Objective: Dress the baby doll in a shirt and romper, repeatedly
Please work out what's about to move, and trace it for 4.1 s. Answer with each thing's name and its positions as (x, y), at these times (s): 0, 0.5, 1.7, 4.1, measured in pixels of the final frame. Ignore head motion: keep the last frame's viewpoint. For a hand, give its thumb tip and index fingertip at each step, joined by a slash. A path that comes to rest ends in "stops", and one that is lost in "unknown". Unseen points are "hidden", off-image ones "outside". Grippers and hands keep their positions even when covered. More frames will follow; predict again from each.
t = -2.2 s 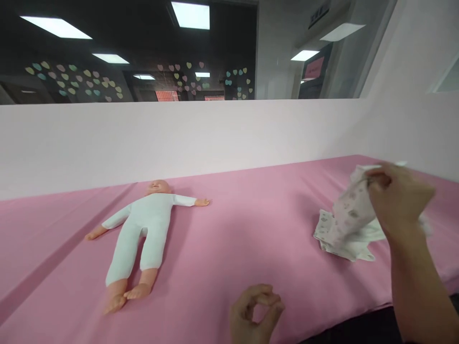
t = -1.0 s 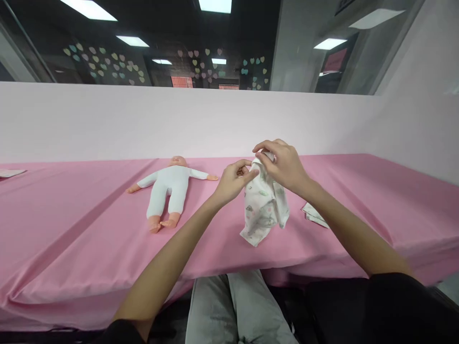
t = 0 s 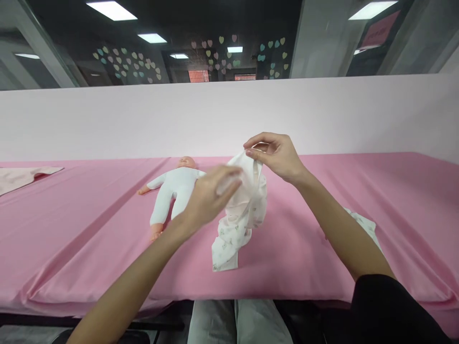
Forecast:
white patterned baby shirt: (242, 207) (226, 247) (231, 205) (246, 203)
left hand: (245, 187)/(245, 179) (233, 195)/(241, 192) (215, 184)/(213, 168) (176, 180)/(170, 178)
right hand: (246, 153)/(244, 150) (234, 196)/(226, 180) (251, 188)/(254, 196) (227, 188)/(224, 187)

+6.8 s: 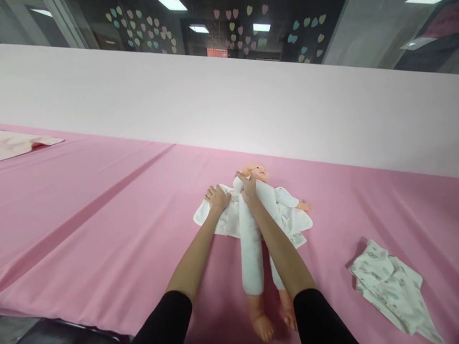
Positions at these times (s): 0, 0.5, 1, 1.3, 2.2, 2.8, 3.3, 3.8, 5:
white patterned baby shirt: (234, 212) (227, 213) (223, 214) (220, 215) (221, 217) (227, 204) (227, 214) (226, 218) (228, 204)
left hand: (229, 192)/(219, 185) (219, 189)/(218, 187) (212, 189)/(212, 181) (210, 192)/(211, 181) (220, 190)/(228, 178) (224, 179)/(224, 170) (234, 181)/(234, 173) (220, 198)/(218, 194) (252, 183)/(253, 182)
right hand: (236, 172)/(240, 172) (228, 184)/(225, 182) (222, 190)/(221, 188) (215, 190)/(218, 187) (223, 203)/(223, 190) (226, 228)/(209, 213) unknown

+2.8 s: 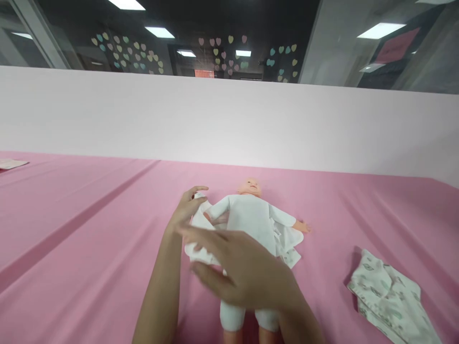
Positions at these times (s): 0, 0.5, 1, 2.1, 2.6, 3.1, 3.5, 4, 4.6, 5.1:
baby doll with white cloth body: (250, 219) (250, 219) (250, 219) (248, 233) (241, 237) (241, 236) (242, 236) (240, 237) (237, 237) (235, 238)
white patterned baby shirt: (214, 226) (215, 238) (214, 243) (215, 227) (219, 224) (229, 220) (239, 224) (235, 224) (232, 223) (236, 228)
left hand: (209, 199)/(209, 189) (220, 200)/(221, 192) (206, 220)/(205, 215) (241, 201)/(242, 198) (237, 195)/(237, 185) (276, 243)/(278, 217) (268, 228)/(272, 212) (270, 219)/(265, 211) (263, 211)/(260, 190) (257, 210)/(263, 197)

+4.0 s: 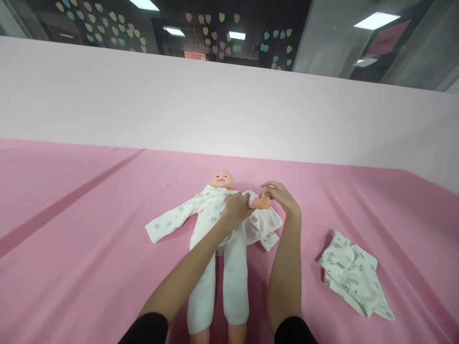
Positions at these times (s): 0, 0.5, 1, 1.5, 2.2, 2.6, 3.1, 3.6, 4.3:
white patterned baby shirt: (219, 210) (215, 210) (216, 213) (215, 212) (214, 218) (218, 222) (216, 219) stops
left hand: (252, 206)/(248, 199) (245, 197)/(243, 177) (240, 197)/(247, 185) (247, 206)/(255, 194) (247, 196)/(243, 186) (219, 198)/(219, 182) (221, 218)/(219, 207) (221, 234)/(211, 212) (214, 246)/(217, 223)
right hand: (266, 191)/(259, 189) (246, 200)/(250, 194) (268, 183)/(264, 172) (264, 186)/(259, 176) (243, 209)/(237, 186) (244, 231)/(238, 215) (225, 205)/(228, 210) (219, 200)/(216, 198) (222, 232)/(225, 217)

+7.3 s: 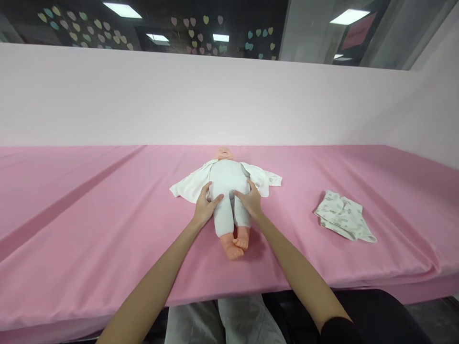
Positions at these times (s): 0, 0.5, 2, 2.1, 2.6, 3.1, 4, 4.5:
white patterned baby romper: (343, 216) (343, 216) (343, 216) (343, 216) (337, 213) (275, 187) (251, 190) (261, 185)
left hand: (222, 194)/(213, 183) (219, 192)/(212, 184) (218, 193)/(212, 184) (218, 193)/(212, 185) (217, 195)/(211, 184) (263, 183)/(257, 164) (237, 165)/(228, 164) (263, 172)/(259, 154)
right hand: (235, 190)/(246, 178) (238, 193)/(245, 178) (236, 192)/(244, 180) (241, 197)/(244, 188) (339, 211)/(332, 208) (277, 152)/(272, 155) (242, 173)/(239, 159) (252, 152)/(253, 151)

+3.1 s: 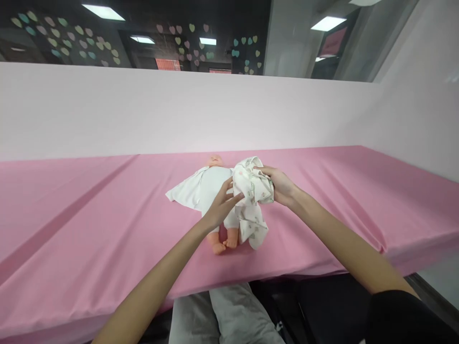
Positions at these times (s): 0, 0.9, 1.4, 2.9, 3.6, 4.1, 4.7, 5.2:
white patterned baby romper: (252, 196) (231, 195) (237, 194) (275, 238) (272, 232) (269, 229) (274, 236) (261, 234)
left hand: (242, 193)/(239, 176) (222, 178)/(215, 177) (241, 185)/(239, 170) (263, 219)/(257, 208) (255, 218)/(253, 222) (256, 213)/(258, 221) (265, 236)/(262, 228) (251, 219)/(253, 221)
right hand: (251, 169)/(248, 171) (226, 186)/(223, 173) (231, 172)/(233, 169) (256, 218)/(262, 220) (263, 215)/(255, 214) (258, 213)/(249, 213) (264, 214)/(260, 213) (253, 218)/(248, 216)

